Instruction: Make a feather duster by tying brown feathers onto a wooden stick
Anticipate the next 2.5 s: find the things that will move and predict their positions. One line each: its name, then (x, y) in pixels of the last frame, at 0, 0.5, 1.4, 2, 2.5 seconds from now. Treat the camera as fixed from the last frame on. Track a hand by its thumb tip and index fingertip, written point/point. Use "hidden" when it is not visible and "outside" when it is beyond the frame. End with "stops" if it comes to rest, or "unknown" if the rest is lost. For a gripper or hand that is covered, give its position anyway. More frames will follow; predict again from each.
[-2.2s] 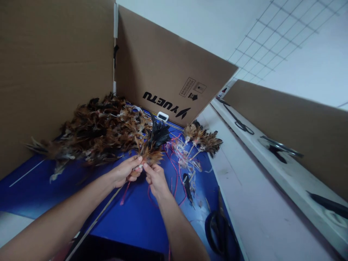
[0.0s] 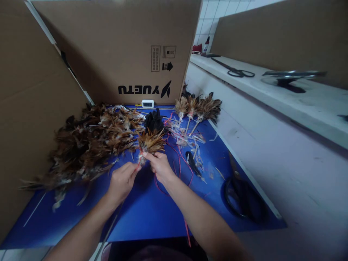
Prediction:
wooden stick with feather head: (145, 151) (145, 154) (142, 153) (142, 150) (137, 151)
left hand: (140, 171)/(140, 171) (127, 166)/(119, 159) (92, 165)/(87, 153) (143, 153)/(141, 161) (136, 151)/(140, 160)
right hand: (144, 153)/(150, 158) (142, 155)/(150, 159) (140, 155)/(143, 159) (141, 154)/(143, 158) (139, 157)/(140, 159)

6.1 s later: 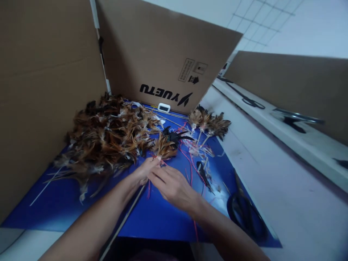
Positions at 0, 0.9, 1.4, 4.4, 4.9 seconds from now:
pink string: (191, 170) (191, 170) (193, 203) (197, 175) (197, 175)
brown feather tuft: hidden hidden hidden (111, 117) (175, 151)
right hand: (155, 180)/(148, 176) (200, 230)/(199, 215) (201, 215)/(193, 201) (105, 132)/(109, 130) (166, 158)/(166, 158)

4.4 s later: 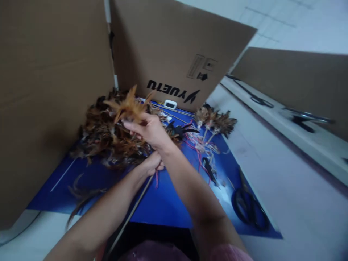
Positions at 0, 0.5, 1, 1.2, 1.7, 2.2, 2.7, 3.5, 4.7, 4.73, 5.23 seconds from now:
brown feather tuft: (129, 110) (185, 146) (191, 148) (183, 149) (181, 148) (181, 148) (179, 150) hidden hidden hidden hidden
brown feather tuft: hidden hidden hidden hidden hidden hidden hidden hidden (197, 162) (197, 162) (186, 165)
right hand: (125, 125)/(126, 123) (176, 152)/(176, 153) (184, 154)/(182, 150) (177, 155)/(175, 151) (175, 154)/(174, 151) (174, 155)/(173, 152) (171, 156)/(172, 151) (171, 137)/(169, 136) (194, 150)/(194, 151) (194, 153)/(194, 154) (190, 172)/(190, 172)

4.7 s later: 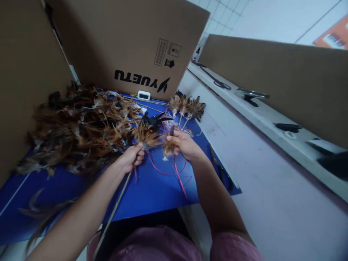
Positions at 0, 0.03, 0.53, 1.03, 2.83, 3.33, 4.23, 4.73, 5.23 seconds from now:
brown feather tuft: (169, 148) (170, 149) (163, 153) (157, 146) hidden hidden hidden hidden hidden
brown feather tuft: hidden hidden hidden hidden hidden hidden (110, 113) (148, 134) (155, 142)
right hand: (165, 137)/(166, 138) (166, 140)/(167, 141) (167, 159)/(168, 159) (153, 151)/(154, 153) (131, 142)/(128, 143) (93, 163)/(88, 168) (108, 116)/(116, 115) (149, 135)/(153, 133) (158, 145)/(160, 143)

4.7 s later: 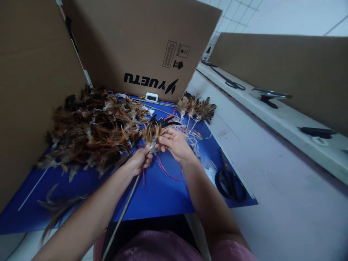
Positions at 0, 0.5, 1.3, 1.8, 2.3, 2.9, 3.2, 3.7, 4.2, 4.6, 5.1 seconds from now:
wooden stick with feather head: (148, 145) (149, 144) (153, 146) (155, 146) (155, 147) (151, 145) (152, 146) (155, 147) (156, 148) (158, 148) (160, 147)
brown feather tuft: (156, 136) (162, 144) (162, 142) (161, 142) (160, 142) hidden hidden hidden hidden hidden hidden
left hand: (152, 145)/(151, 152) (151, 143)/(148, 151) (153, 147)/(157, 153) (154, 148)/(154, 154) (155, 149)/(158, 155) (149, 145)/(152, 152) (151, 146)/(151, 152) (158, 149)/(155, 155) (162, 151)/(154, 158) (163, 152)/(157, 159) (162, 151)/(158, 158)
right hand: (157, 137)/(160, 134) (165, 147)/(167, 145) (163, 146)/(166, 144) (161, 147)/(163, 146) (160, 148)/(162, 147) (154, 156)/(155, 153) (156, 154)/(156, 157) (158, 152)/(160, 159) (157, 158)/(161, 163) (159, 154)/(159, 160) (161, 153)/(162, 157)

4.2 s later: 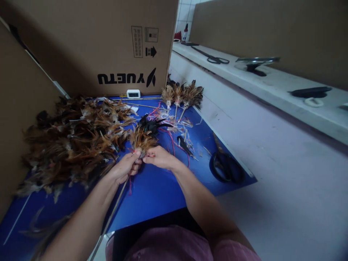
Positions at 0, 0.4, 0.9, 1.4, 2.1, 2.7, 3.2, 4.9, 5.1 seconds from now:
wooden stick with feather head: (139, 149) (141, 149) (142, 148) (136, 147) (136, 147) (139, 149) (132, 146) hidden (142, 158)
pink string: (173, 147) (173, 147) (173, 147) (173, 147) (173, 147) (173, 147) (174, 151) (182, 135) (164, 165)
left hand: (144, 151)/(140, 159) (145, 152)/(142, 160) (144, 151)/(143, 159) (138, 148)/(136, 154) (139, 148)/(135, 156) (142, 152)/(142, 158) (137, 148)/(130, 155) unknown
right hand: (143, 159)/(149, 163) (143, 155)/(145, 160) (143, 153)/(147, 158) (146, 151)/(148, 155) (140, 152)/(145, 156) (140, 153)/(147, 156) (144, 150)/(142, 152) (167, 170)/(170, 177) (175, 172)/(171, 171)

